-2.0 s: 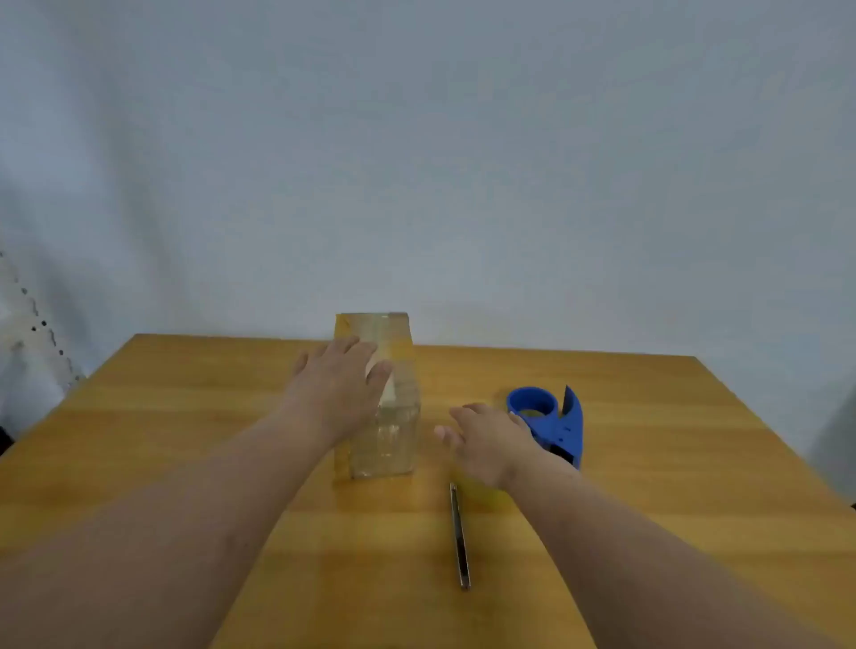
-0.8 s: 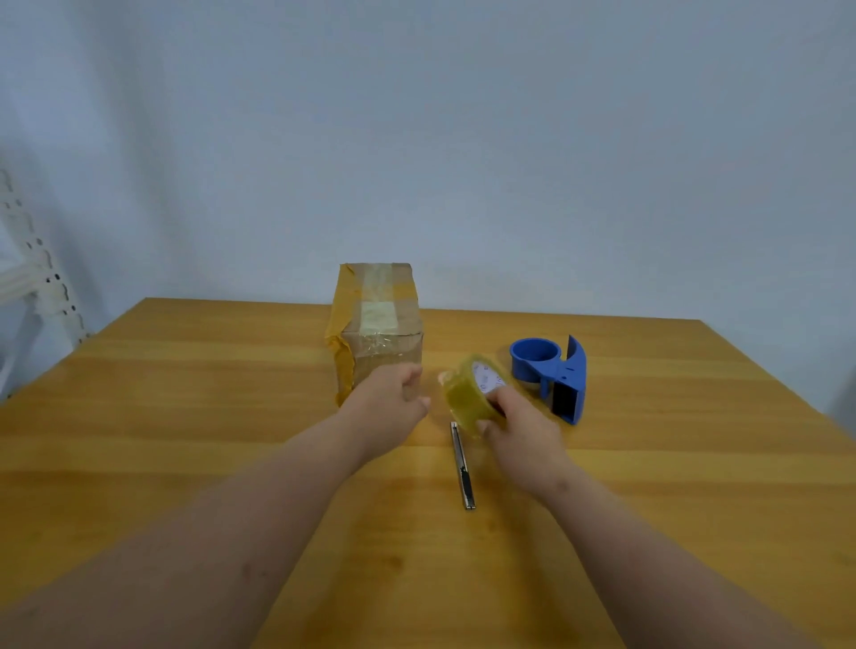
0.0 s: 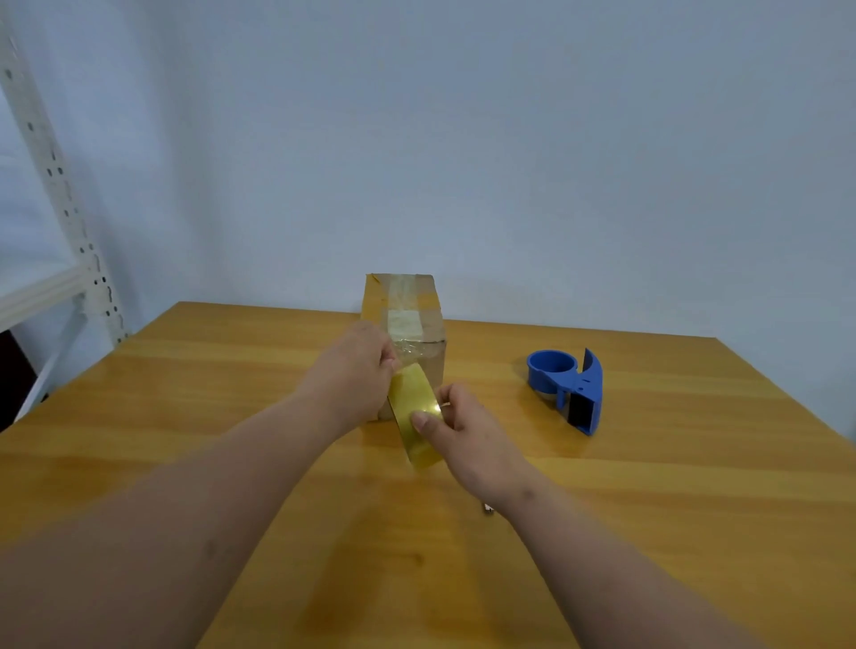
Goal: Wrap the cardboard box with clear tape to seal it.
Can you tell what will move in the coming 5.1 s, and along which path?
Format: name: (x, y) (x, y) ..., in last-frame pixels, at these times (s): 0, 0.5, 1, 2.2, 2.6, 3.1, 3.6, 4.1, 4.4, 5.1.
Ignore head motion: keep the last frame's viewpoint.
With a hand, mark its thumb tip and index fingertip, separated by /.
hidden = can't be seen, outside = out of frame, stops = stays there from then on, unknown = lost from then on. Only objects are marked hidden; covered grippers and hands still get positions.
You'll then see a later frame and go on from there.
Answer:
roll of clear yellowish tape: (419, 415) (411, 405) (407, 387) (393, 376) (395, 395) (404, 430) stops
slim metal utility knife: (487, 507) (487, 507) (487, 507) (487, 507) hidden hidden hidden (477, 450) (488, 402) (455, 389)
left hand: (394, 354)/(392, 366) (396, 297)/(389, 306) (401, 301)/(399, 306) (387, 332)/(408, 321) (386, 331)/(410, 317) (386, 333)/(411, 318) (378, 333)/(392, 314) (381, 337)/(388, 311) (400, 348)/(379, 303) (412, 396)/(376, 313)
right hand: (412, 407)/(419, 404) (412, 344)/(428, 354) (396, 352)/(411, 341) (379, 361)/(402, 355) (381, 374)/(396, 384) (391, 385)/(424, 392) (428, 379)/(429, 390) (490, 454)/(492, 460) (497, 409)/(490, 411) (461, 401)/(454, 386)

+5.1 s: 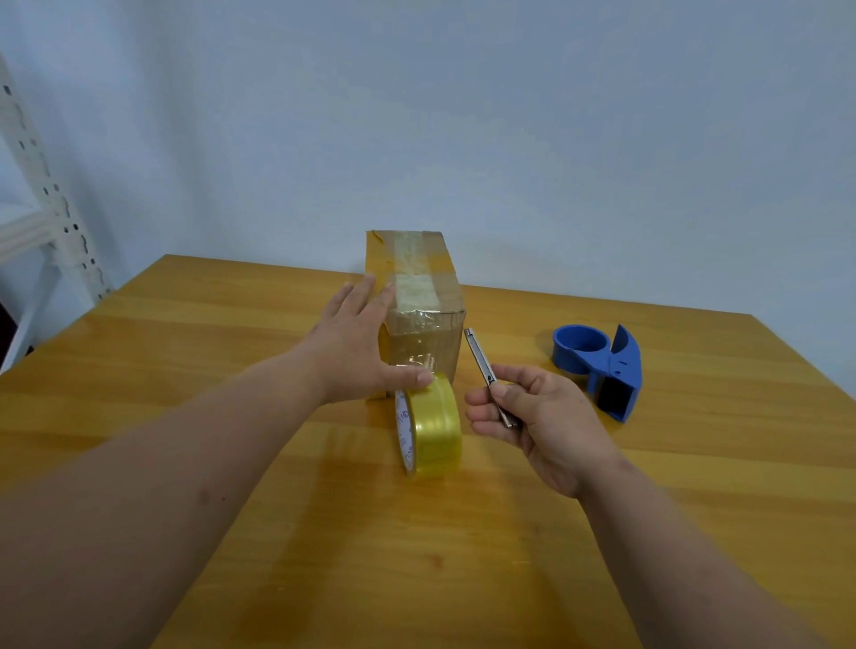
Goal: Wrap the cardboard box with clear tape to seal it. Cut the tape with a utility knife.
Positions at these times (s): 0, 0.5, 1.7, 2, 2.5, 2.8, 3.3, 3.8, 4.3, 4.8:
roll of clear yellowish tape: (428, 426) (428, 426) (428, 426) (428, 426) (428, 426) (428, 426) (428, 426) (428, 426) (427, 440) (446, 493)
slim metal utility knife: (490, 379) (511, 363) (461, 340) (472, 343) (523, 372) (476, 347) (487, 353) (506, 426) hidden hidden
left hand: (433, 380)/(391, 280) (434, 387)/(390, 279) (437, 400)/(417, 296) (438, 397)/(418, 295) (437, 400)/(416, 296) (438, 400)/(417, 295) (436, 401)/(416, 296) (438, 402)/(416, 295) (433, 396)/(414, 296) (404, 308)/(401, 289)
right hand: (490, 388)/(481, 369) (515, 362)/(504, 367) (482, 337)/(476, 342) (490, 335)/(492, 348) (535, 368)/(540, 380) (490, 348)/(494, 360) (497, 353)/(506, 366) (507, 400)/(510, 399) (435, 453)/(431, 456) (404, 479)/(436, 479)

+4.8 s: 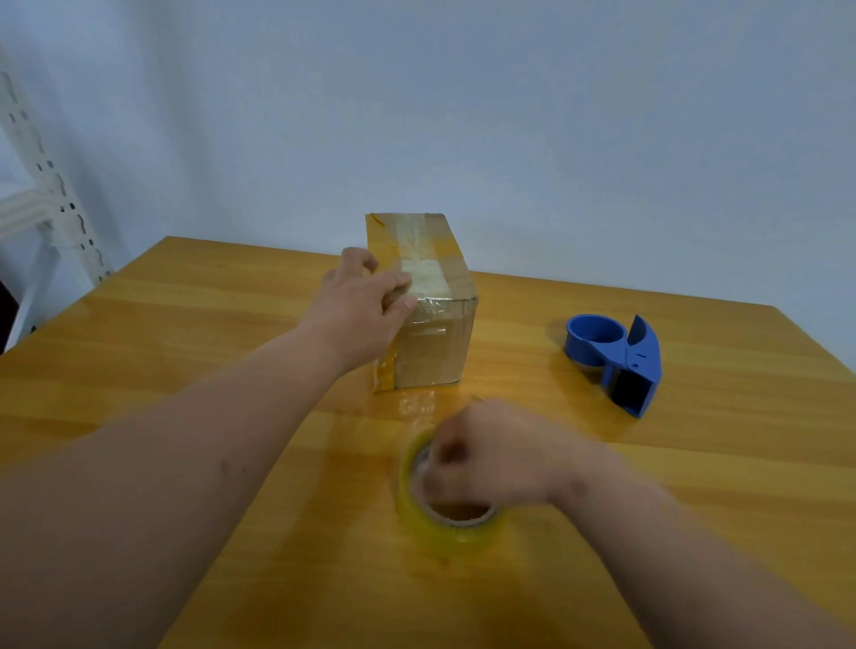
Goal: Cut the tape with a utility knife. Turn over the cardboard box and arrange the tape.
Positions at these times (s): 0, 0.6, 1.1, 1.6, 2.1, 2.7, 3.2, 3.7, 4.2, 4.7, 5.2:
cardboard box: (423, 298) (423, 298) (423, 298) (423, 298) (420, 295) (428, 292) (442, 268) (443, 279) stops
roll of clear yellowish tape: (453, 491) (456, 485) (456, 485) (456, 485) (456, 485) (456, 485) (456, 485) (456, 485) (465, 494) (467, 479) (475, 485)
left hand: (411, 294)/(409, 275) (427, 320)/(410, 275) (426, 332)/(411, 275) (425, 306)/(415, 276) (416, 298)/(402, 263) (396, 283)/(393, 248) (425, 294)/(409, 256) (409, 351)/(389, 360) (450, 491)/(408, 452) (433, 476)/(430, 427) (423, 414)/(423, 431)
right hand: (410, 476)/(444, 476) (433, 309)/(446, 274) (429, 324)/(448, 272) (445, 297)/(449, 276) (473, 303)/(487, 259) (474, 319)/(522, 267) (476, 323)/(511, 274) (461, 384)/(490, 404) (480, 454)/(499, 448) (478, 511)/(466, 448) (500, 466)/(473, 453)

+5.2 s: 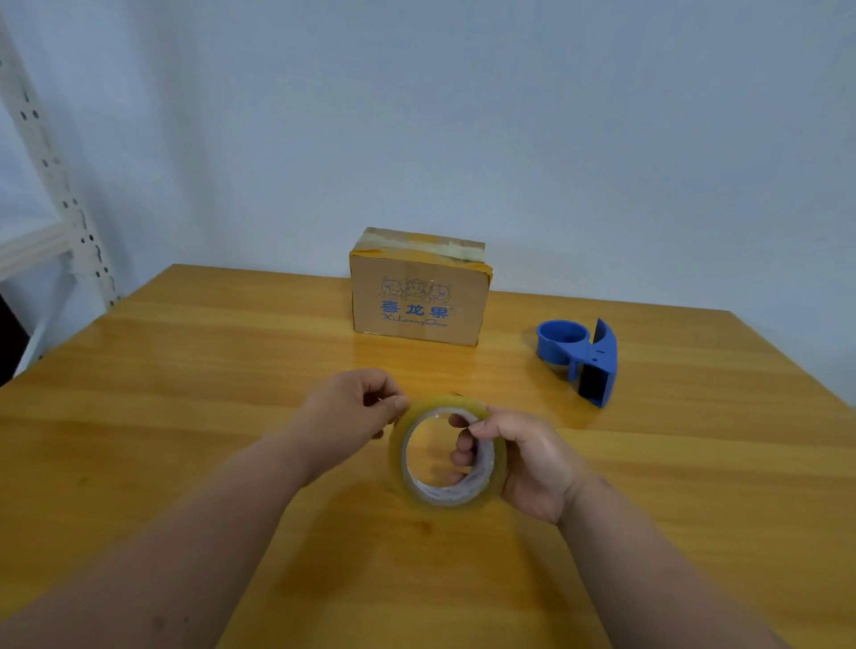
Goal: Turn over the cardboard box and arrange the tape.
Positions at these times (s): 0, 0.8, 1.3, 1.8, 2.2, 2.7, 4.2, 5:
roll of clear yellowish tape: (448, 454) (432, 438) (434, 437) (439, 436) (442, 441) stops
left hand: (403, 397)/(404, 412) (400, 373)/(396, 401) (411, 375)/(409, 389) (428, 344)/(428, 362) (434, 349)/(434, 367) (436, 383)/(442, 366) (443, 382)/(426, 333) (443, 370)/(441, 377)
right hand: (468, 436)/(447, 429) (437, 411)/(447, 414) (425, 408)/(443, 444) (434, 389)/(449, 434) (465, 355)/(478, 353) (461, 359)/(477, 347) (453, 363)/(448, 359) (449, 368)/(446, 357)

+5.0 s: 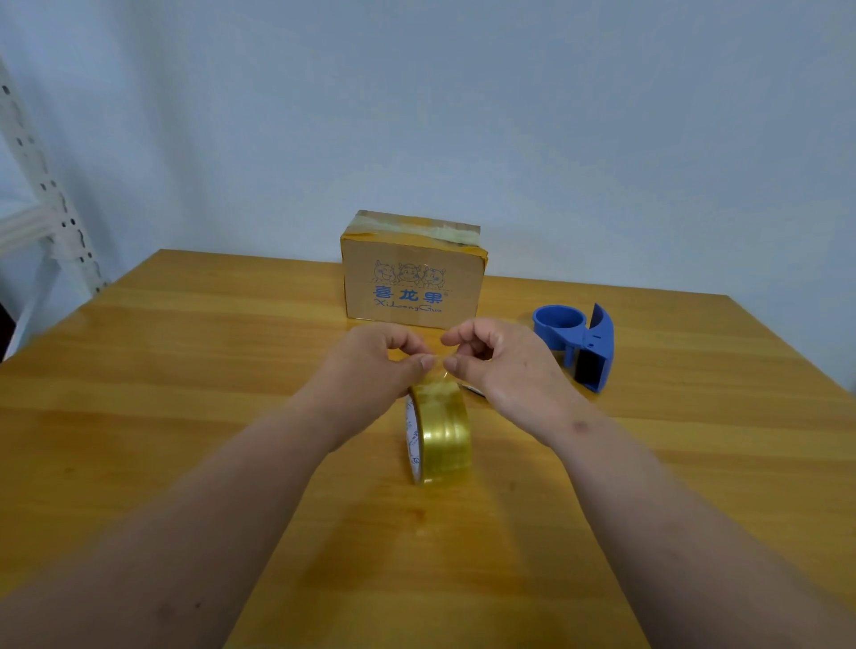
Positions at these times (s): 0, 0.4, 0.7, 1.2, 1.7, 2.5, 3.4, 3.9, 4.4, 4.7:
roll of clear yellowish tape: (439, 434) (437, 429) (437, 429) (435, 430) (437, 431) (439, 430) (423, 378) (433, 343) stops
slim metal utility knife: (475, 391) (475, 391) (475, 391) (475, 391) hidden hidden hidden hidden (490, 397) (505, 393)
left hand: (436, 356)/(434, 363) (431, 344)/(435, 359) (439, 352)/(433, 368) (432, 352)/(435, 366) (451, 376)/(437, 374) (430, 370)/(431, 370) (395, 329)/(404, 342) (395, 341)/(407, 324) (391, 344)/(399, 331) (391, 361)/(402, 354)
right hand: (443, 354)/(439, 343) (439, 345)/(454, 354) (446, 342)/(448, 361) (446, 345)/(449, 354) (433, 372)/(444, 375) (439, 368)/(431, 367) (405, 380)/(415, 319) (434, 357)/(412, 317) (500, 398)/(509, 389) (515, 401)/(515, 400)

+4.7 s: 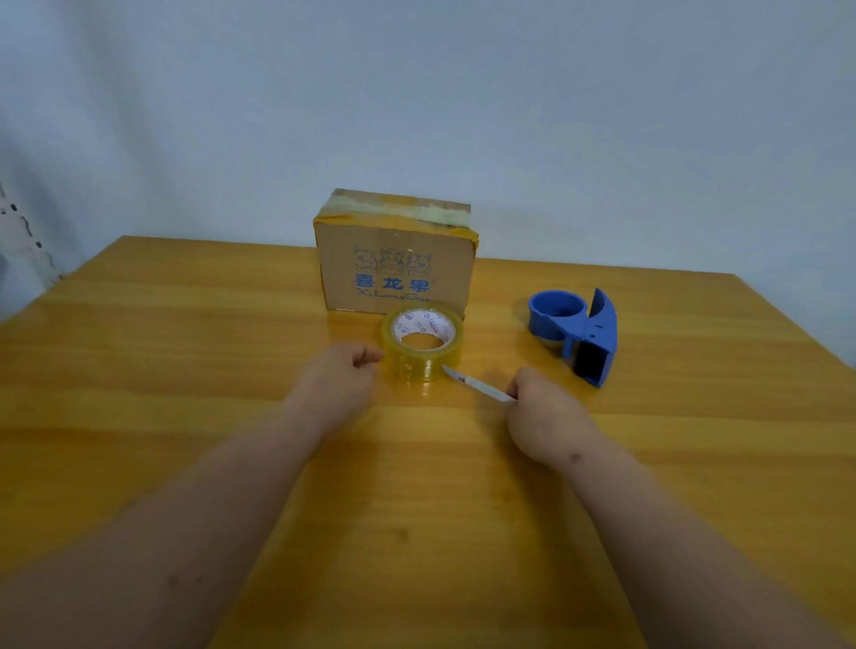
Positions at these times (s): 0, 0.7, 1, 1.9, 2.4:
slim metal utility knife: (498, 393) (481, 390) (468, 385) (488, 389) (496, 374)
left hand: (371, 361)/(383, 351) (368, 376)/(385, 370) (364, 378)/(382, 373) (374, 377)/(387, 377) (387, 368)/(393, 371)
right hand: (509, 400)/(509, 399) (479, 390)/(463, 402) (462, 377)/(459, 402) (492, 401)/(475, 386) (495, 365)/(504, 360)

